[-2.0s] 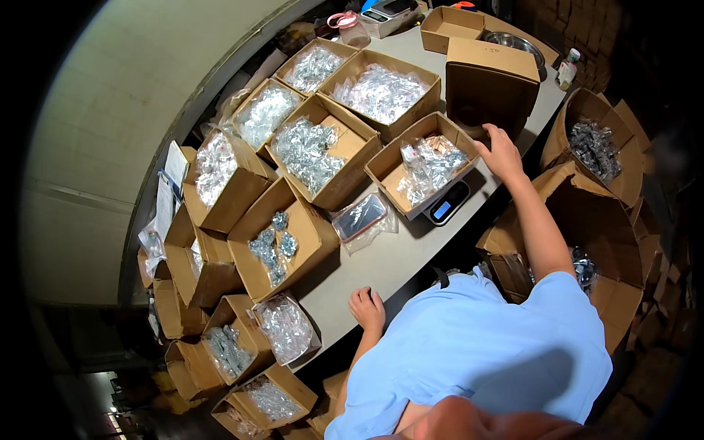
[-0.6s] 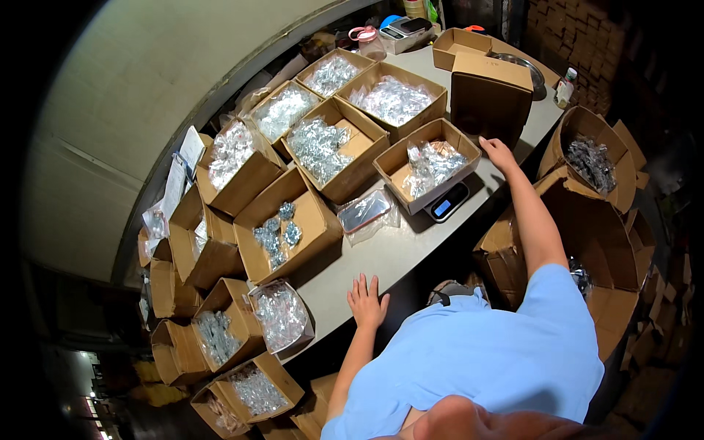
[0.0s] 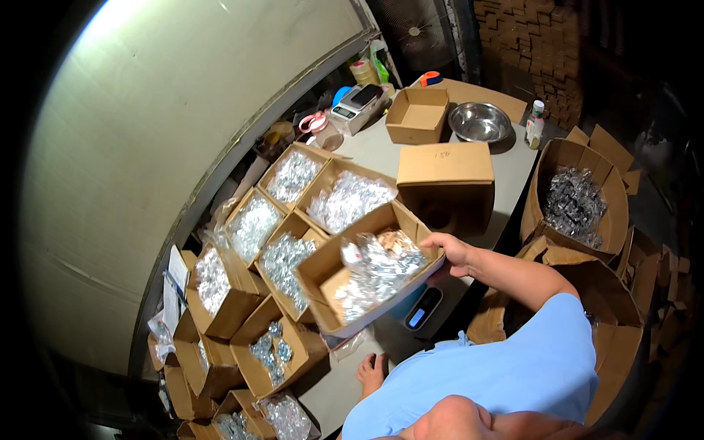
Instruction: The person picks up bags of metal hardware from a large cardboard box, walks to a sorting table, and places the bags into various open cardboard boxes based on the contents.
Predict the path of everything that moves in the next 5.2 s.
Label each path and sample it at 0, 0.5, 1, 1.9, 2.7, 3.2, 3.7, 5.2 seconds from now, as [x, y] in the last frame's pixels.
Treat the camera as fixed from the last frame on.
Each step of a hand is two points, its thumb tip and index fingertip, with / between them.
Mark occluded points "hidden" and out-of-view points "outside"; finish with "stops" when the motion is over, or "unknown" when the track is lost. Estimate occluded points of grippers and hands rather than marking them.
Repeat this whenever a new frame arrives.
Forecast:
small cardboard tray with white sides: [368, 269] [463, 67] [474, 106] [371, 294] [366, 302] stops
pile of bagged mixed hardware: [377, 272] [470, 69] [469, 125] [469, 125] [469, 125] [469, 125] hidden hidden
bunch of clear bags of silver screws: hidden hidden hidden hidden hidden [353, 216] [303, 283] hidden
left hand: [391, 371]/[380, 357] [394, 369]/[387, 348] [396, 371]/[387, 355] [393, 375]/[389, 354] [366, 360]/[356, 351] [341, 361]/[332, 353] [321, 367]/[313, 359] [247, 299]/[244, 290]
right hand: [425, 239]/[413, 244] [502, 75]/[506, 76] [494, 130]/[485, 105] [425, 251]/[417, 237] [367, 227]/[370, 219] [354, 209]/[359, 208] [294, 263]/[301, 262] [312, 203]/[307, 195]

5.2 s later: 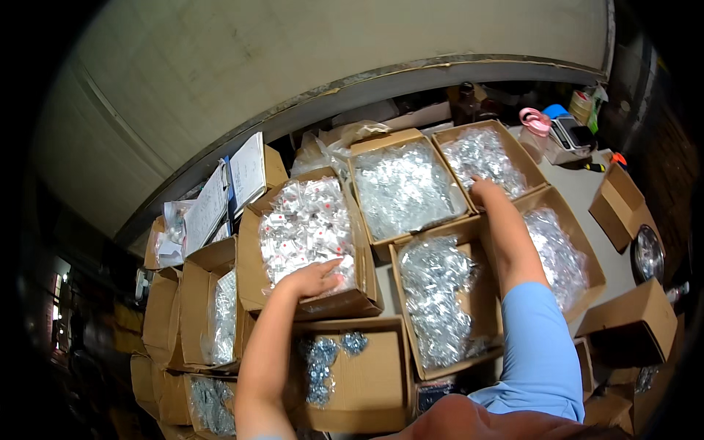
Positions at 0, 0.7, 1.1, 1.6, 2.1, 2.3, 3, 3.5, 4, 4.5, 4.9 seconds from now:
bunch of clear bags of silver screws: hidden [448, 199] [457, 178] [436, 211] [536, 393] [533, 391] [539, 396] stops
clear bag of white plastic parts: hidden hidden [321, 242] [317, 233] [318, 251] [499, 352] hidden hidden hidden hidden hidden
bunch of bags of hardware and wooden dowels: hidden hidden hidden hidden hidden hidden hidden [209, 403] [146, 372] [177, 381] [173, 386]
bunch of bags of metal brackets: hidden hidden hidden hidden hidden hidden hidden hidden hidden [229, 281] [193, 315]
left hand: [339, 279]/[335, 258] [337, 269]/[322, 267] [326, 244]/[316, 248] [322, 237]/[313, 241] [314, 248]/[319, 249] [495, 338]/[493, 338] [227, 399]/[222, 393] [213, 405]/[213, 405] [139, 361]/[140, 362] [187, 397]/[190, 392] [173, 385]/[174, 385]
right hand: [479, 200]/[475, 184] [435, 187]/[431, 185] [457, 155]/[457, 150] [438, 206]/[431, 203] [536, 329]/[540, 327] [547, 383]/[548, 379] [365, 402]/[357, 389] [249, 294]/[248, 281] [262, 295]/[250, 280] [226, 283]/[229, 279] [194, 322]/[196, 313]

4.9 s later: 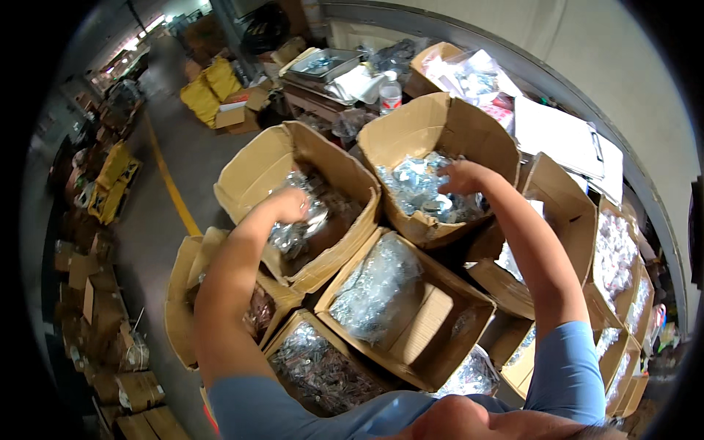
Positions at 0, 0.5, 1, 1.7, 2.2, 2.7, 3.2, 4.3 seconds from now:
bunch of bags of hardware and wooden dowels: [297, 214] [219, 300] [239, 286] [344, 361] [331, 361] [352, 400] [521, 432] [563, 436]
bunch of bags of metal brackets: [449, 181] [460, 183] [538, 227] [451, 372] [464, 395] [470, 394] [557, 437] outside
left hand: [302, 214]/[300, 213] [198, 283]/[200, 283] [264, 283]/[259, 286] [346, 353]/[339, 346] [337, 350]/[333, 348] [351, 380]/[354, 388] [548, 419]/[548, 417] [549, 414]/[548, 412]
right hand: [447, 190]/[447, 179] [449, 183]/[451, 180] [553, 210]/[534, 206] [447, 382]/[452, 373] [467, 393]/[466, 396] [485, 390]/[483, 395] [577, 435]/[574, 435] outside

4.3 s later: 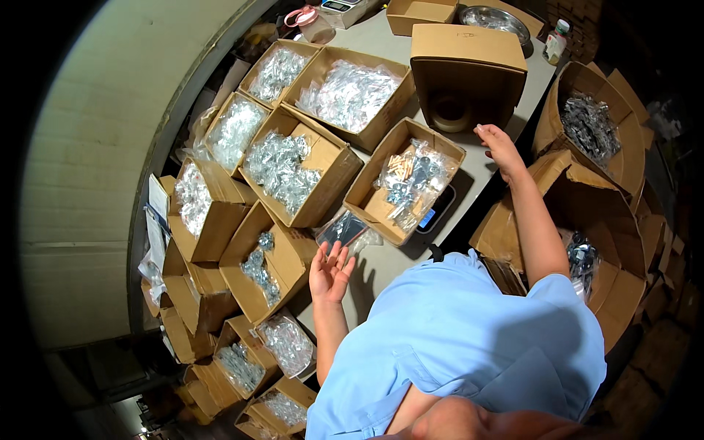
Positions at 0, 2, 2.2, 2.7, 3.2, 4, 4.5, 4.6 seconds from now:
small cardboard tray with white sides: [405, 180] outside outside outside [377, 174] [389, 183] stops
left hand: [319, 251]/[327, 245] [261, 225]/[266, 218] [248, 234]/[253, 229] [259, 230]/[263, 225] [340, 227]/[344, 210] [356, 206]/[344, 198] [291, 197]/[290, 204] [273, 197]/[276, 201]
right hand: [478, 127]/[474, 134] outside outside outside [409, 114]/[400, 102] [368, 113]/[373, 109] [345, 87]/[358, 87] [341, 74]/[352, 78]

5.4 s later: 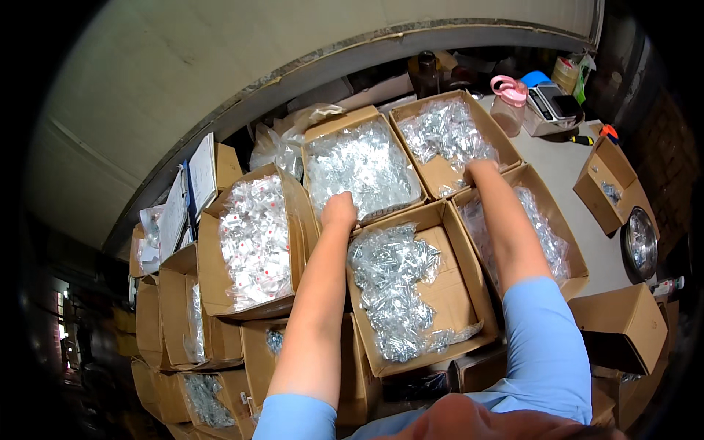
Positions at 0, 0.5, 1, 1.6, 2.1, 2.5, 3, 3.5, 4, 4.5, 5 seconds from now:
clear bags of long screws: [468, 178] [459, 176] [513, 352] [500, 398] [500, 398] [500, 398] [500, 398] [500, 398] [500, 398] hidden hidden
clear bags of small silver fittings: [343, 207] [338, 190] [469, 380] hidden hidden hidden hidden hidden hidden hidden hidden
bunch of bags of round fittings and white parts: hidden hidden hidden hidden [300, 355] [288, 379] [283, 270] [249, 286] [233, 279] [468, 432] [497, 406]
clear bags of small screws: hidden hidden hidden hidden hidden [276, 421] [187, 333] [226, 330] [170, 341] [365, 427] [468, 408]
left hand: [350, 208]/[349, 203] [344, 184]/[340, 183] [489, 344]/[487, 344] [412, 429]/[404, 418] [297, 411]/[287, 405] [279, 421]/[273, 425] [193, 344]/[192, 335] [224, 341]/[222, 335] [180, 344]/[171, 339] [369, 423]/[368, 423] [466, 406]/[456, 379]
right hand: [472, 185]/[469, 174] [462, 156]/[471, 158] [527, 328]/[525, 335] [476, 391]/[483, 376] [334, 341]/[320, 313] [319, 357]/[316, 339] [309, 243]/[314, 230] [288, 274]/[291, 251] [264, 251]/[276, 236] [473, 376]/[476, 356] [527, 379]/[546, 365]

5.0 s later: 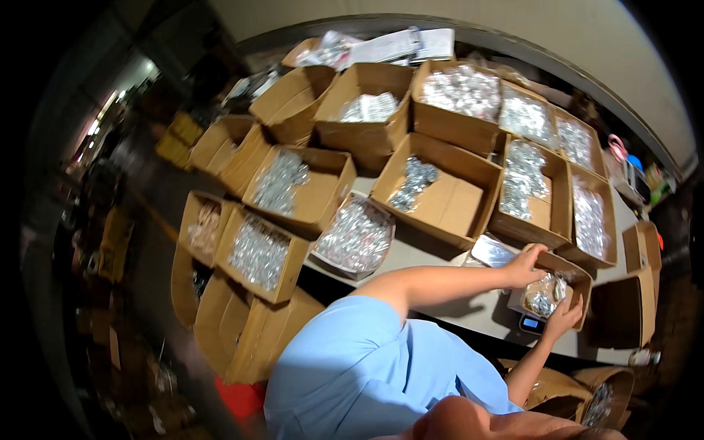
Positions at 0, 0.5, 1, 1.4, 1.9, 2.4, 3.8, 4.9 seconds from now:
bunch of bags of round fittings and white parts: [553, 291] [520, 298] hidden hidden hidden hidden hidden hidden
bunch of bags of metal plates: hidden hidden [312, 198] [298, 185] [320, 95] [353, 112] [463, 190] [558, 290]
bunch of bags of screws and dowels: hidden hidden [254, 261] [209, 236] [211, 241] [180, 210] [239, 169] [574, 296]
left hand: [539, 274]/[542, 248] [279, 261]/[270, 255] [266, 264]/[264, 264] [220, 241]/[217, 233] [220, 245]/[221, 242] [186, 211]/[186, 209] [252, 173]/[253, 173] [450, 256]/[452, 243]
right hand: [566, 299]/[581, 295] [425, 213]/[429, 203] [308, 196]/[313, 196] [303, 181]/[306, 183] [308, 87]/[312, 90] [358, 115]/[358, 115] [474, 166]/[471, 183] [498, 302]/[504, 297]

